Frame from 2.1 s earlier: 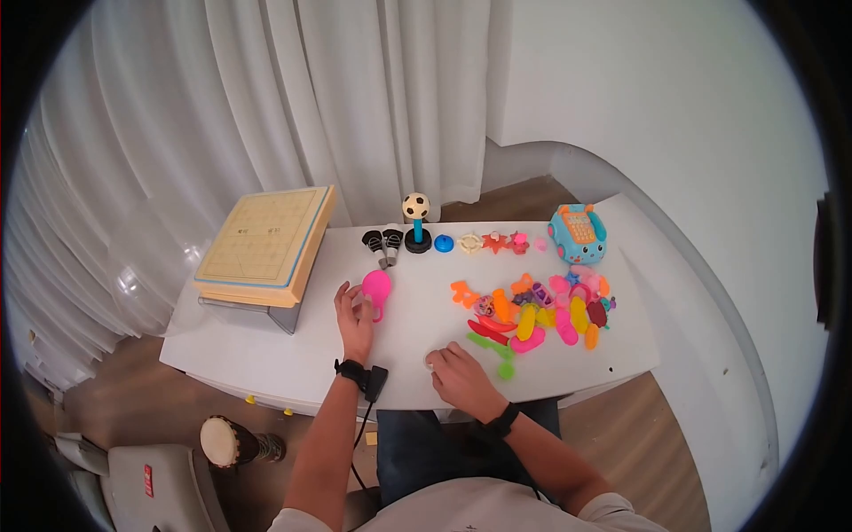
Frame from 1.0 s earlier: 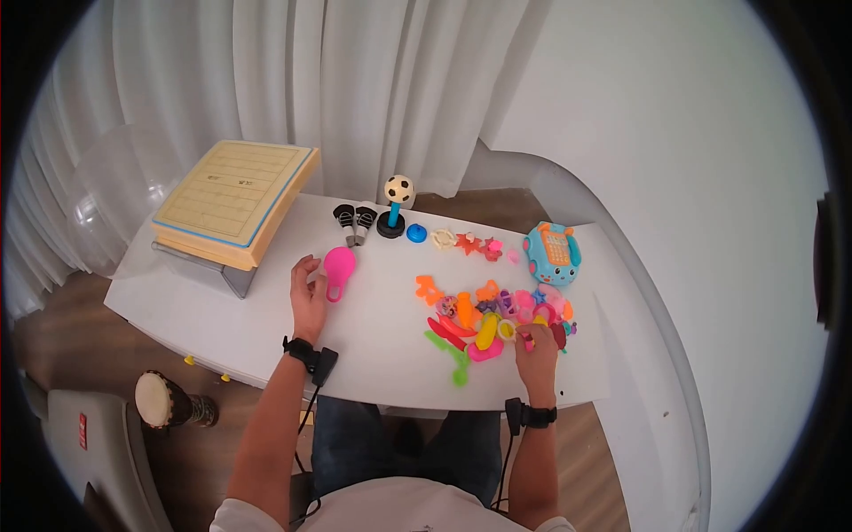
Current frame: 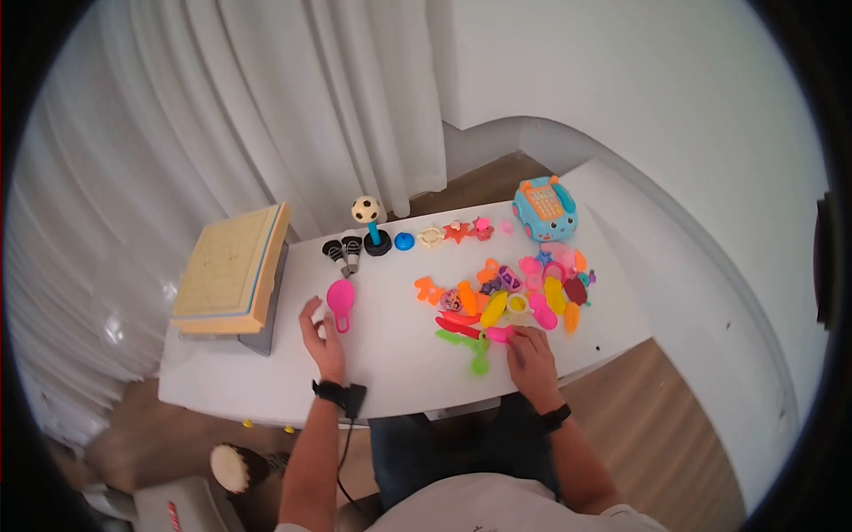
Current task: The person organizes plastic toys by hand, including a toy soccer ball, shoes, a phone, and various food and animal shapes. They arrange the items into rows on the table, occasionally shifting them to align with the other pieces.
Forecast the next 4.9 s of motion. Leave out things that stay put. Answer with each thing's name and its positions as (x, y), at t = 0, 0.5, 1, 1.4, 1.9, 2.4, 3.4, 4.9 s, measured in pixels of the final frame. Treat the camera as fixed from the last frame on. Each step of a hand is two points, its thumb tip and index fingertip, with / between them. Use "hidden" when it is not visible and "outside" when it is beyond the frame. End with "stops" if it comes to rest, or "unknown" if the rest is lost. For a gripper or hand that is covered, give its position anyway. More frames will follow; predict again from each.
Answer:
pink toy slipper: (502, 335) (524, 329) (503, 334) (425, 355) (379, 368) (378, 363) (373, 308) (367, 288)
pink toy slipper: (543, 313) (543, 313) (543, 313) (543, 313) (541, 314) (543, 341) (404, 325) (391, 285)
green toy fork: (457, 338) (480, 343) (457, 353) (454, 354) (447, 358) stops
left hand: (328, 316)/(320, 302) (461, 357)/(466, 336) (447, 373)/(447, 354) (421, 352)/(426, 345) (383, 382)/(366, 359) (382, 382)/(366, 364) (389, 348)/(382, 325) (482, 340)/(447, 298)
right hand: (511, 349)/(513, 337) (525, 344)/(536, 339) (504, 351)/(514, 344) (456, 381)/(459, 373) (541, 348)/(539, 329) (544, 362)/(545, 346) (408, 352)/(406, 341) (603, 316)/(602, 308)

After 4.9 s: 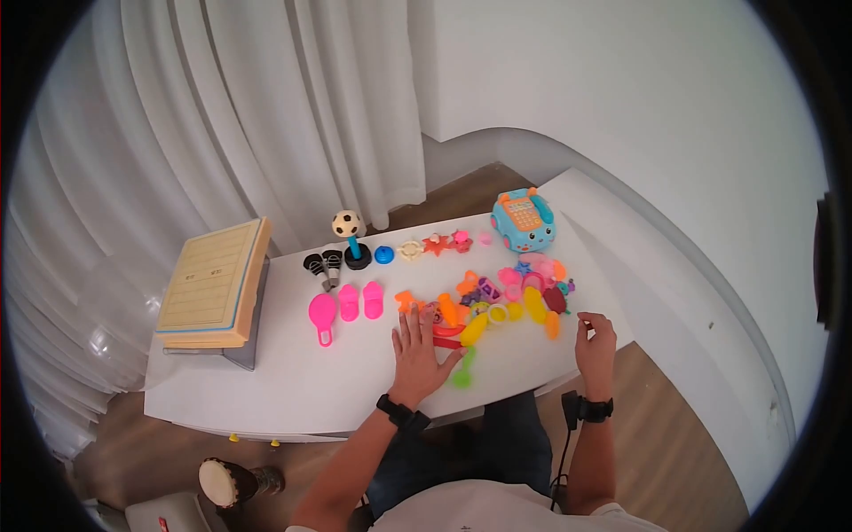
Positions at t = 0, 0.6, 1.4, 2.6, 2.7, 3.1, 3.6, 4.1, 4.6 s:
yellow toy slipper: (515, 310) (515, 320) (515, 331) (405, 314) (419, 311) (442, 311) (455, 311) (463, 313) (410, 279)
yellow toy slipper: (535, 305) (535, 305) (535, 305) (523, 296) (522, 296) (523, 297) (524, 294) (508, 287) (467, 272)
red toy knife: (447, 343) (447, 343) (447, 343) (447, 343) (447, 343) (450, 347) (456, 362) (462, 366) (449, 354)
yellow toy corn: (474, 329) (474, 329) (474, 329) (474, 329) (474, 329) (474, 329) (473, 342) stops
orange toy carrot: (447, 309) (447, 309) (447, 309) (447, 309) (447, 309) (460, 311) (473, 315) (478, 320) (470, 322)
orange animal-shaped mold: (407, 301) (407, 301) (407, 301) hidden hidden (421, 298) (436, 298) (442, 304) (448, 309)
left hand: (464, 351)/(428, 310) (483, 355)/(472, 315) (488, 351)/(481, 329) (398, 315)/(393, 299) (413, 312)/(406, 292) (437, 315)/(430, 296) (449, 315)/(442, 297) (456, 316)/(447, 295) (404, 276)/(399, 276)
right hand: (583, 323)/(582, 315) (522, 334)/(517, 310) (516, 345)/(522, 326) (520, 306)/(534, 289) (518, 308)/(533, 289) (522, 306)/(527, 291) (523, 300)/(525, 290) (514, 280)/(520, 278) (461, 247)/(467, 251)

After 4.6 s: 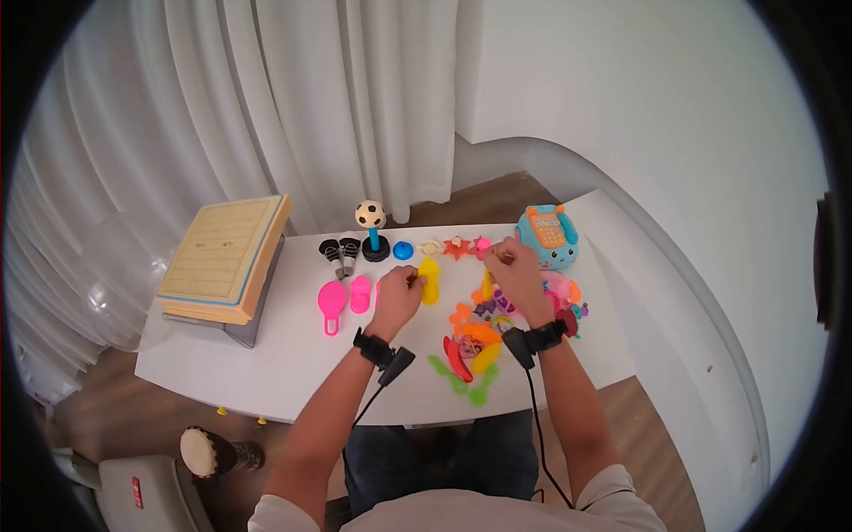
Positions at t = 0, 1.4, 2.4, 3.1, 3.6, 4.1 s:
yellow toy slipper: (429, 281) (412, 289) stops
yellow toy slipper: (487, 283) (437, 284) stops
orange animal-shaped mold: (462, 317) (462, 317) (462, 317) (462, 317) (460, 304) (465, 282)
orange boot-shaped mold: (479, 295) (479, 295) hidden (479, 305) (482, 293) (487, 279)
left hand: (421, 277)/(417, 276) (418, 323)/(398, 296) (427, 327)/(410, 298) (475, 376)/(463, 339) (485, 341)/(466, 318) (491, 320)/(472, 294)
right hand: (485, 257)/(490, 261) (457, 309)/(439, 294) (473, 302)/(457, 286) (480, 316)/(475, 298) (496, 292)/(490, 290) (500, 300)/(491, 295)

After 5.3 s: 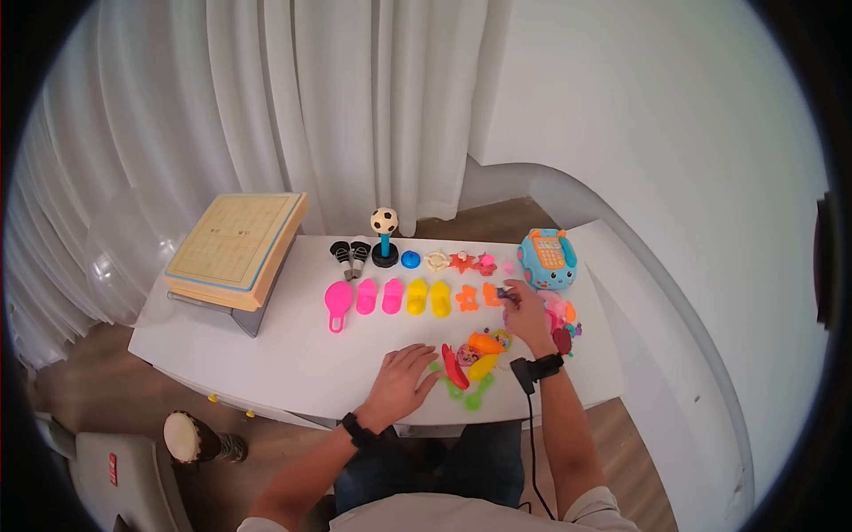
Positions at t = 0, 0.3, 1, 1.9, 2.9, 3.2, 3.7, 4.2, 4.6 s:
dark purple toy figure: (507, 294) (497, 311) (333, 361) (341, 367) stops
pink and purple toy shoe: (507, 315) (507, 315) (507, 315) (519, 313) (513, 298) (511, 294) (527, 342) (530, 360) (530, 360)
left hand: (438, 377)/(437, 355) (387, 386)/(382, 366) (344, 371)/(330, 352) (353, 377)/(338, 358) stops
right hand: (502, 303)/(503, 285) (488, 319)/(488, 300) (373, 348)/(375, 338) (525, 316)/(523, 306) (500, 301)/(497, 296) (514, 291)/(514, 285) (535, 339)/(535, 329) (567, 333)/(572, 323) (555, 319)/(557, 309)

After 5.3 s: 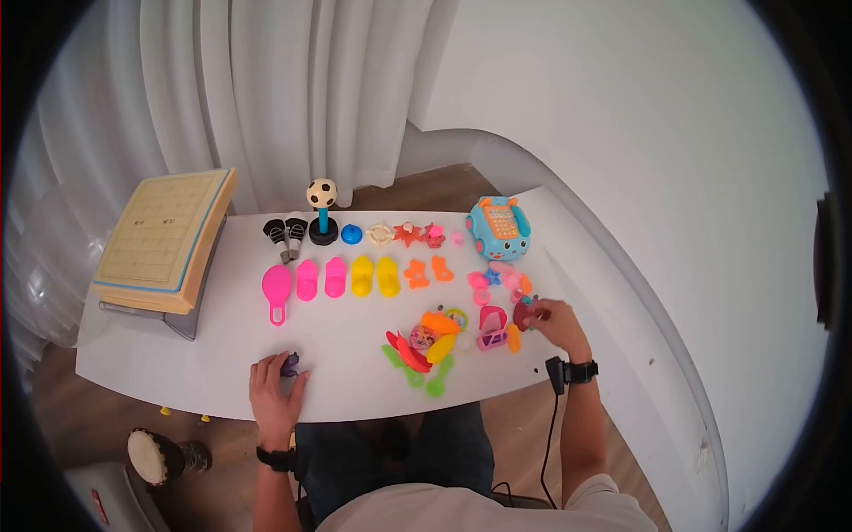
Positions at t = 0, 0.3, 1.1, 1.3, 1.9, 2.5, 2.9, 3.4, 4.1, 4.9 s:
orange toy carrot: (439, 323) (439, 323) (436, 324) (435, 323) (454, 344) hidden hidden hidden (458, 343) (458, 343)
orange flat toy mold: hidden hidden hidden hidden (434, 321) (433, 319) (430, 319) (428, 317) (433, 309) (468, 267)
dark purple toy figure: (289, 364) (299, 361) (385, 325) stops
left hand: (305, 375)/(286, 356) (314, 373)/(297, 352) (410, 383)/(406, 352) (409, 384)/(399, 347) (413, 384)/(393, 340) (427, 417)/(442, 391) stops
right hand: (528, 318)/(531, 308) (513, 351)/(518, 334) (450, 352)/(449, 326) (445, 339)/(447, 313) (466, 349)/(461, 327) (438, 317)/(424, 307) (437, 329)/(426, 311) (432, 328)/(423, 309) (434, 316)/(428, 302) (470, 261)/(472, 261)

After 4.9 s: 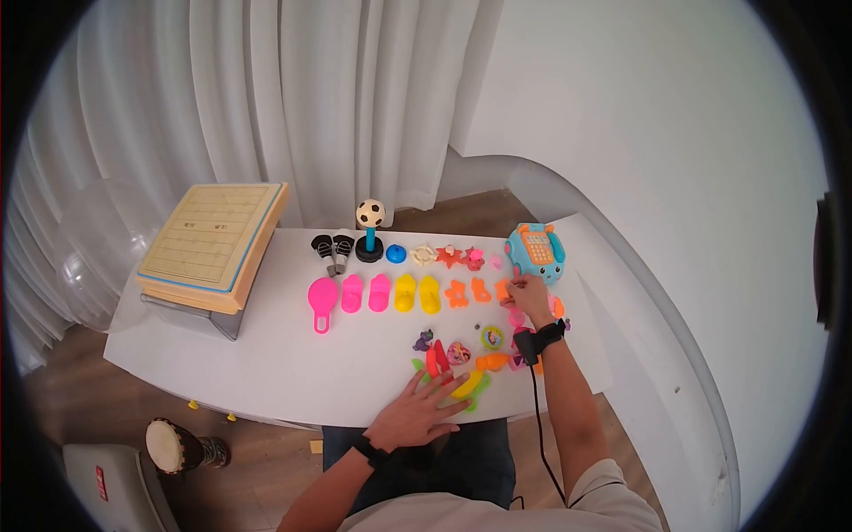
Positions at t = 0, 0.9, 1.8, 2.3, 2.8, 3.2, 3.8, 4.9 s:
right hand: (507, 284)/(509, 284) (501, 298)/(508, 276) (523, 308)/(519, 297) (554, 299)/(549, 290) (553, 303)/(549, 292) (539, 300)/(540, 292) (526, 302)/(533, 294) (566, 297)/(548, 284)

